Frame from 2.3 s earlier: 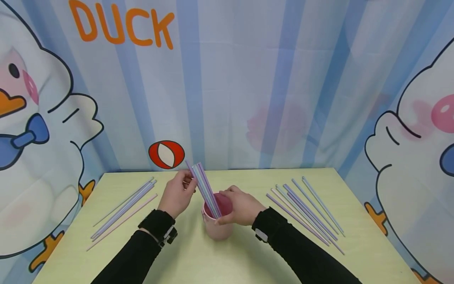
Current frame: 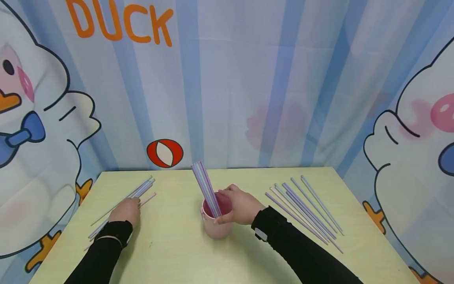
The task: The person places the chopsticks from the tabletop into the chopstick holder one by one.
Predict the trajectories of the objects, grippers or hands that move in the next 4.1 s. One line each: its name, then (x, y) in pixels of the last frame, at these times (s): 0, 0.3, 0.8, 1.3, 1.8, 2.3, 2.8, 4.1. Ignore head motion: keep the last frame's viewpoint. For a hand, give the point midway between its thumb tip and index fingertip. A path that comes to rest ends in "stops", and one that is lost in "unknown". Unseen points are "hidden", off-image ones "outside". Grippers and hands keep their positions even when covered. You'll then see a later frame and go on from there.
pink chopstick: (121, 221) (122, 222) (129, 222) (142, 208) (155, 185) (165, 166) (179, 167) (201, 190)
left hand: (146, 200) (148, 200) (152, 198) (154, 182) (155, 166) (161, 150) (175, 150) (197, 175)

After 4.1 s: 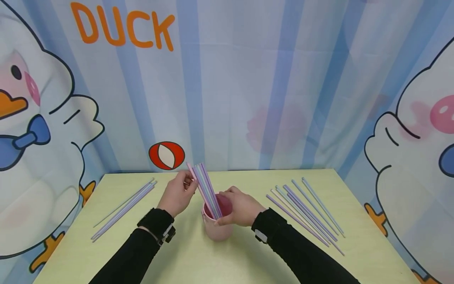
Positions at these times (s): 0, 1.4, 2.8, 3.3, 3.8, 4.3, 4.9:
purple chopstick: (124, 214) (124, 214) (125, 214) (127, 215) (128, 215) (133, 222) (139, 218)
left hand: (198, 177) (164, 195) (146, 201) (148, 201) (147, 203) (154, 209) (156, 197)

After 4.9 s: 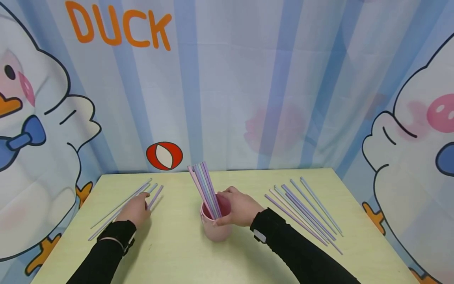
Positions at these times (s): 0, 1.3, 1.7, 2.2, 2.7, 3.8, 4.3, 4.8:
purple chopstick: (136, 219) (169, 168) (181, 171) (192, 183) (198, 191) stops
left hand: (154, 198) (167, 154) (178, 157) (190, 168) (196, 179) (184, 190) (154, 194) (149, 197)

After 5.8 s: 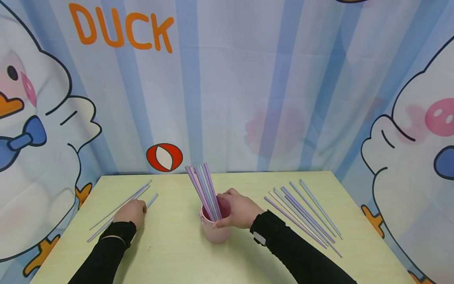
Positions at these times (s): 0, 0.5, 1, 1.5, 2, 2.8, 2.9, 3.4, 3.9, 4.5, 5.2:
light blue chopstick: (130, 222) (133, 222) (139, 210) (155, 190) (167, 171) (188, 181) (190, 184) (195, 191) (198, 194) stops
left hand: (150, 207) (152, 203) (152, 187) (155, 167) (164, 156) (185, 166) (186, 168) (192, 178) (195, 182) (191, 187) (161, 196)

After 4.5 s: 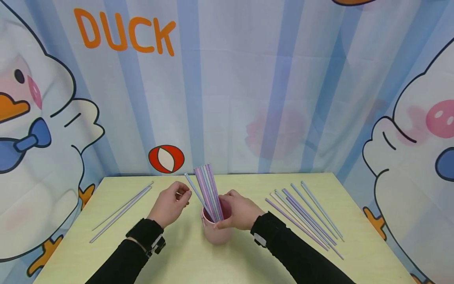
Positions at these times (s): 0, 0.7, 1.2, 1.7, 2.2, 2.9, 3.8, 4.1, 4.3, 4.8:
pale gray-green chopstick: (121, 215) (121, 215) (121, 215) (121, 214) (123, 216) (131, 224) (150, 197) (159, 185) (164, 179) (176, 172)
left hand: (192, 188) (163, 197) (146, 202) (145, 203) (146, 202) (152, 205) (157, 176) (160, 167) (163, 161) (171, 156)

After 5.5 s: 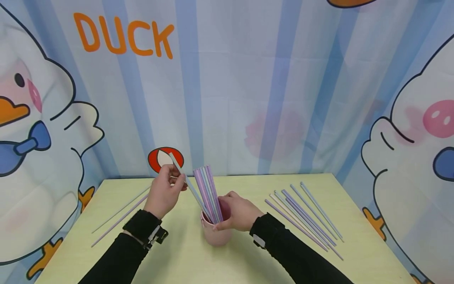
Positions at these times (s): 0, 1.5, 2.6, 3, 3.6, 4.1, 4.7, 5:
pale gray-green chopstick: (192, 188) (200, 199) stops
purple chopstick: (122, 219) (122, 219) (123, 217) (123, 218) (128, 225) (133, 226) (146, 213) (152, 202)
left hand: (186, 171) (190, 191) (148, 202) (147, 204) (150, 209) (152, 203) (153, 184) (154, 174)

